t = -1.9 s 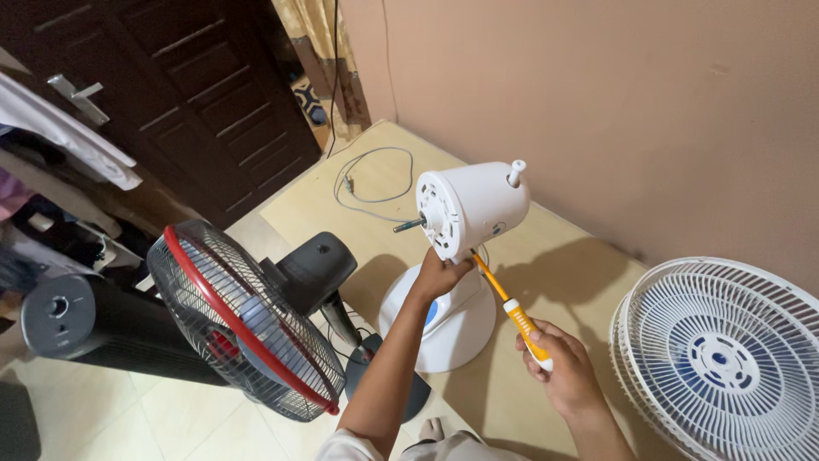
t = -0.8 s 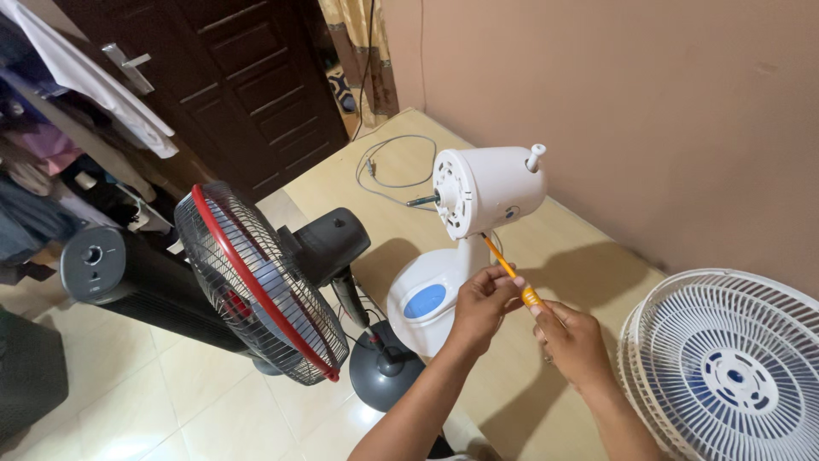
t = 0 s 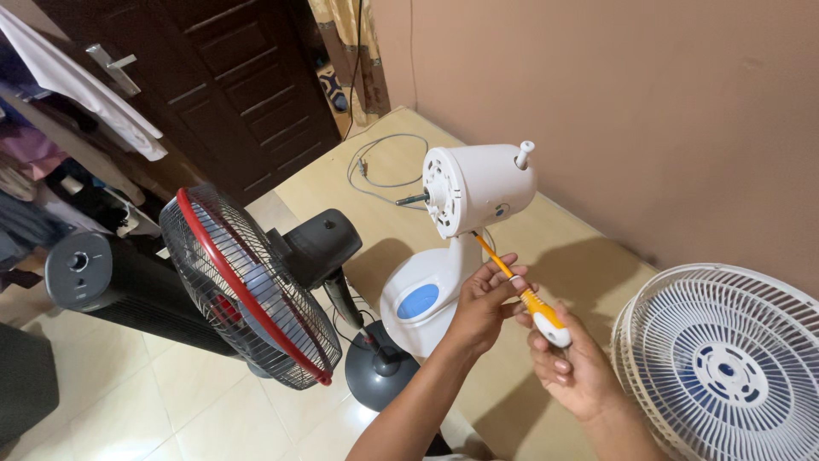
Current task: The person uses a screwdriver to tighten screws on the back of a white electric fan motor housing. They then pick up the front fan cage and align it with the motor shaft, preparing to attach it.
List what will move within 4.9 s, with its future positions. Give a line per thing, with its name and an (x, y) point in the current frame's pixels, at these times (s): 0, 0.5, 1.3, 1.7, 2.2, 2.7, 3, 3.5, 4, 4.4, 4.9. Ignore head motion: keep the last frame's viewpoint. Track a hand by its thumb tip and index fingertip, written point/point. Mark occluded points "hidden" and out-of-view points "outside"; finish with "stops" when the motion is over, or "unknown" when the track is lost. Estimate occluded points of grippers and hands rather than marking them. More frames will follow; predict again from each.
left hand: (519, 281)/(515, 259) (526, 288)/(521, 276) (531, 290)/(527, 294) (520, 293)/(523, 274) (524, 290)/(519, 288) (520, 295)/(518, 281) (515, 291)/(510, 273) (517, 292)/(511, 274) (514, 288)/(506, 270) (527, 290)/(523, 291) (514, 297)/(519, 275)
right hand: (555, 319)/(532, 311) (528, 340)/(548, 302) (535, 340)/(538, 317) (569, 324)/(529, 328) (540, 341)/(543, 313) (563, 313)/(550, 320) (556, 316)/(543, 327) (555, 317)/(534, 322) (537, 320)/(519, 318) (527, 337)/(535, 306) (547, 324)/(528, 326)

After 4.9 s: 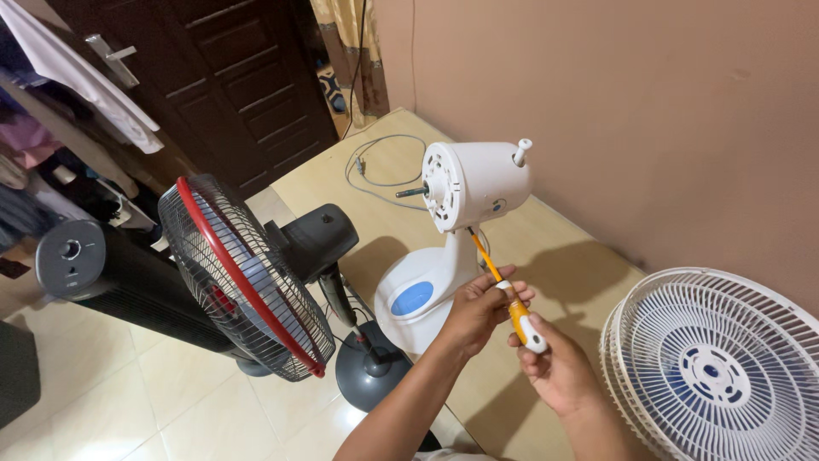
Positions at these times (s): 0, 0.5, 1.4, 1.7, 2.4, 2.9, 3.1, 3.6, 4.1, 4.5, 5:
left hand: (508, 291)/(513, 270) (519, 291)/(511, 278) (465, 238)/(462, 215) (465, 238)/(462, 216) (463, 238)/(460, 217) (464, 238)/(459, 211) (464, 239)/(458, 209) (464, 239)/(459, 211) (463, 237)/(458, 210) (463, 236)/(458, 209) (469, 246)/(412, 194)
right hand: (539, 318)/(521, 321) (521, 328)/(545, 305) (521, 320)/(531, 293) (513, 318)/(530, 292) (537, 304)/(512, 316) (512, 320)/(534, 307) (517, 316)/(532, 302) (510, 322)/(525, 305) (538, 298)/(517, 305) (514, 311)/(519, 299) (514, 315)/(510, 306)

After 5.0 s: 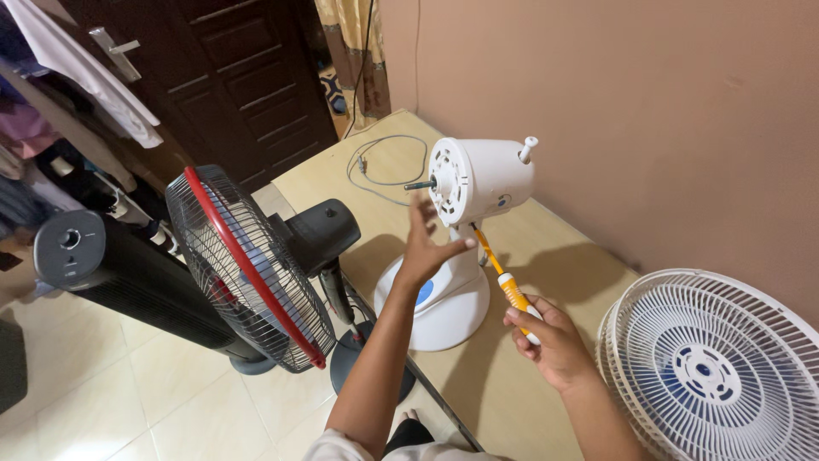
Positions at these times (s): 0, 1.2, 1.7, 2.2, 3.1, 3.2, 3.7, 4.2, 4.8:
left hand: (471, 243)/(414, 191) (473, 208)/(412, 152) (472, 213)/(413, 157) stops
right hand: (514, 311)/(510, 302) (518, 309)/(512, 304) (516, 313)/(532, 296) (534, 305)/(520, 303) (514, 315)/(530, 300) (520, 310)/(532, 301) (518, 312)/(537, 298) (521, 307)/(529, 298) (529, 308)/(515, 304)

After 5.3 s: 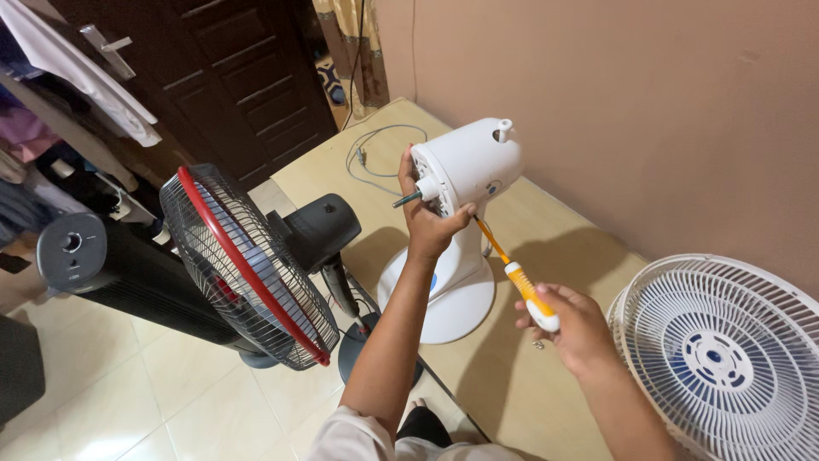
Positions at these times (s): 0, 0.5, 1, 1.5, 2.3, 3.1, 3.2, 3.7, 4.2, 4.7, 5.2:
orange and white screwdriver: (513, 269) (512, 268) (510, 273) (521, 263) (516, 270) (525, 286) (530, 299) (565, 349) (577, 364) (592, 376) (590, 385)
left hand: (475, 208)/(409, 147) (474, 209)/(410, 149) (474, 214)/(409, 151) (477, 213)/(410, 151) (479, 214)/(412, 151) (483, 210)/(414, 146) (484, 209)/(411, 147) (476, 238)/(443, 181) (490, 220)/(485, 210) (496, 209)/(488, 194) (494, 206)/(489, 202)
right hand: (541, 287)/(528, 290) (518, 298)/(532, 275) (522, 292)/(511, 297) (528, 283)/(542, 262) (515, 272)/(535, 305) (529, 293)/(534, 318) (538, 304)/(535, 328) (571, 360)/(557, 373) (582, 376)/(566, 389) (594, 388)/(578, 399) (589, 396)/(575, 407)

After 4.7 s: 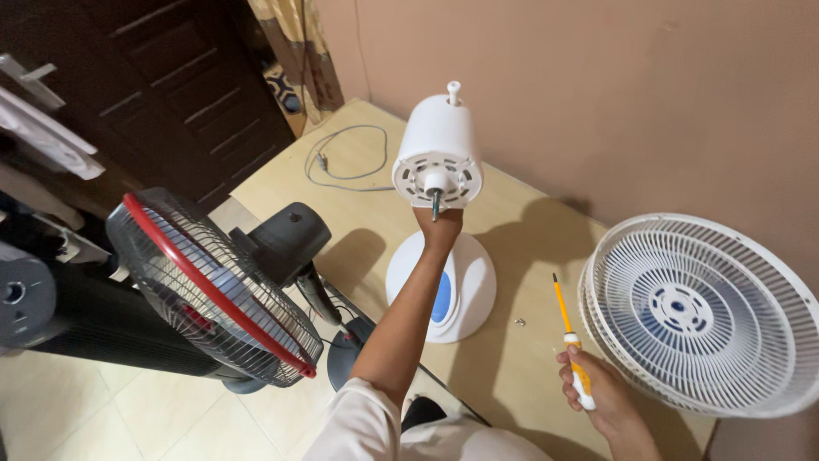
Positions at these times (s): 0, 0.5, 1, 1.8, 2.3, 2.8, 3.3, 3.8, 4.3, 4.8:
orange and white screwdriver: (571, 339) (570, 348) (578, 356) (577, 372) (519, 372) (515, 369) (507, 373) (498, 367) (537, 321) (511, 267)
small silver screw: hidden hidden hidden hidden (481, 302) (459, 291) (454, 290) (450, 272) (494, 222) (468, 173)
left hand: (457, 193)/(448, 180) (456, 191)/(450, 188) (503, 309)/(502, 293) (506, 312)/(508, 307) (471, 293)/(475, 299) (448, 284)/(455, 288) (446, 283)/(453, 285) (434, 264)/(448, 266) (462, 206)/(374, 144) (460, 183)/(388, 125)
right hand: (574, 350)/(561, 363) (571, 358)/(560, 371) (576, 364)/(565, 375) (577, 384)/(564, 392) (530, 380)/(513, 383) (518, 386)/(516, 382) (509, 387)/(509, 386) (502, 405)/(504, 387) (552, 367)/(555, 340) (517, 325)/(537, 289)

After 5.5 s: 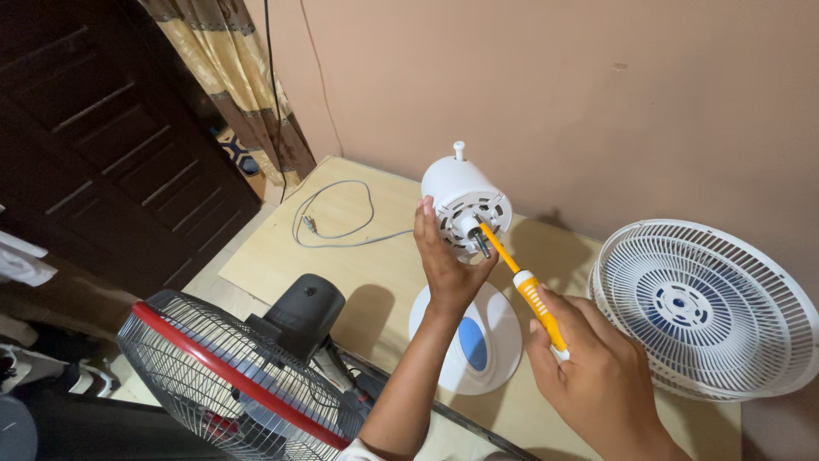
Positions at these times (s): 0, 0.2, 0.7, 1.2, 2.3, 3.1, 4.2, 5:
orange and white screwdriver: (523, 279) (521, 275) (518, 273) (521, 274) (513, 268) (509, 256) (506, 264) (499, 277)
right hand: (538, 329)/(543, 292) (533, 326)/(540, 286) (530, 323)/(537, 285) (533, 322)/(541, 289) (522, 317)/(525, 279) (529, 321)/(542, 283) (508, 308)/(542, 273) (543, 308)/(484, 302)

